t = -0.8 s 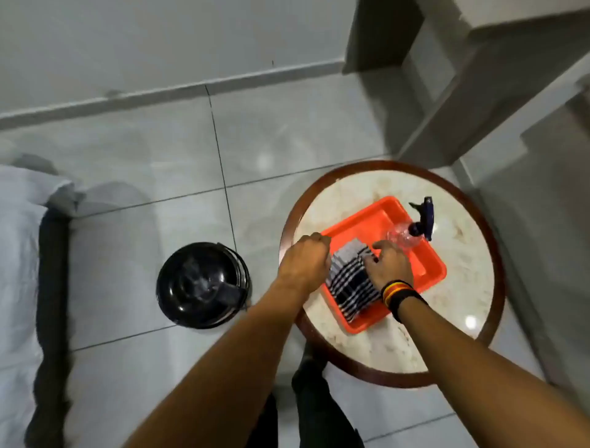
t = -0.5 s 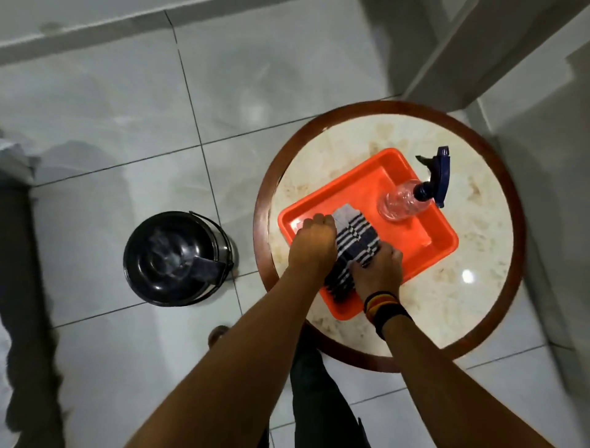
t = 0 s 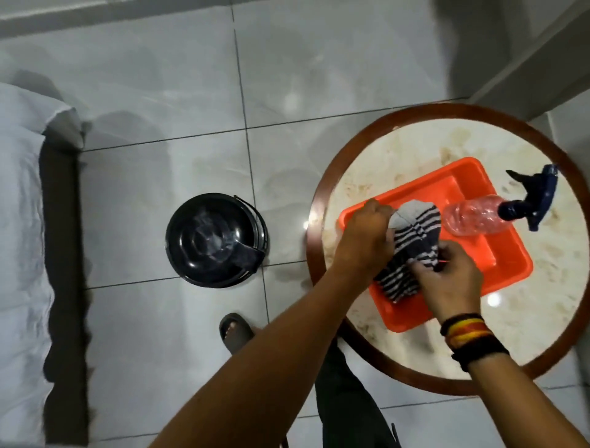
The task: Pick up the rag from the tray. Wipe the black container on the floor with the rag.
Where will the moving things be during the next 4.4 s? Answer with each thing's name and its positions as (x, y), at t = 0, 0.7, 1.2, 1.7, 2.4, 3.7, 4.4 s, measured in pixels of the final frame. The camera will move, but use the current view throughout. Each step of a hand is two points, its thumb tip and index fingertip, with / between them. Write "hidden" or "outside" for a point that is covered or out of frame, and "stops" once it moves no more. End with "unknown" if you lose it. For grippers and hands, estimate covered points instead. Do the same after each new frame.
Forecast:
striped navy and white rag: (409, 248) (211, 247) (215, 233) (195, 222) (216, 228) (228, 231) (230, 246)
left hand: (381, 234)/(387, 218) (202, 252)/(194, 243) (222, 273)/(175, 240) (220, 269)/(175, 239) stops
right hand: (411, 263)/(424, 249) (226, 237)/(225, 223) (206, 250)/(211, 224) (185, 242)/(186, 220) (217, 242)/(214, 222) (215, 235)/(234, 217) (220, 258)/(226, 238)

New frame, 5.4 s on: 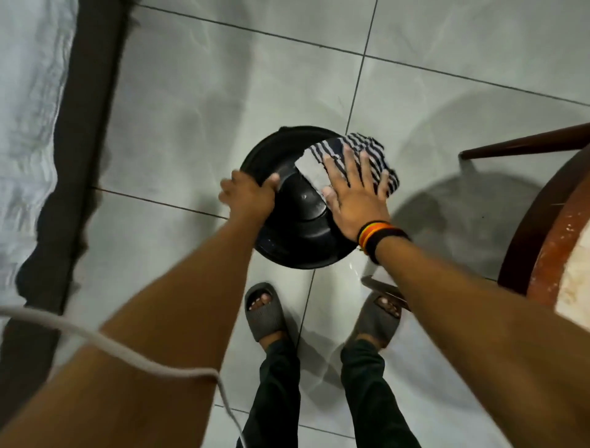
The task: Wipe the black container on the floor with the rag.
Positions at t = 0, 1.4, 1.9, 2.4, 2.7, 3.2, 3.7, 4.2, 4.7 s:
striped navy and white rag: (347, 168) (337, 231) (339, 171) (346, 229) (337, 241) (342, 240) (316, 253) (281, 267) (286, 263)
round black lidded container: (305, 197) (321, 209) (318, 213) (317, 213) (318, 218) (293, 226) stops
left hand: (275, 175)/(238, 178) (310, 244)/(264, 166) (309, 247)/(260, 162) (306, 245)/(263, 161) (301, 239)/(262, 162) (328, 246)/(307, 230) (294, 253)/(285, 252) (261, 267)/(255, 274) (265, 263)/(255, 261)
right hand: (329, 187)/(330, 156) (318, 257)/(324, 227) (323, 195)/(324, 165) (319, 239)/(344, 220) (328, 247)/(335, 223) (344, 249)/(381, 233) (317, 261)/(341, 268) (287, 278)/(302, 299) (302, 277)/(326, 301)

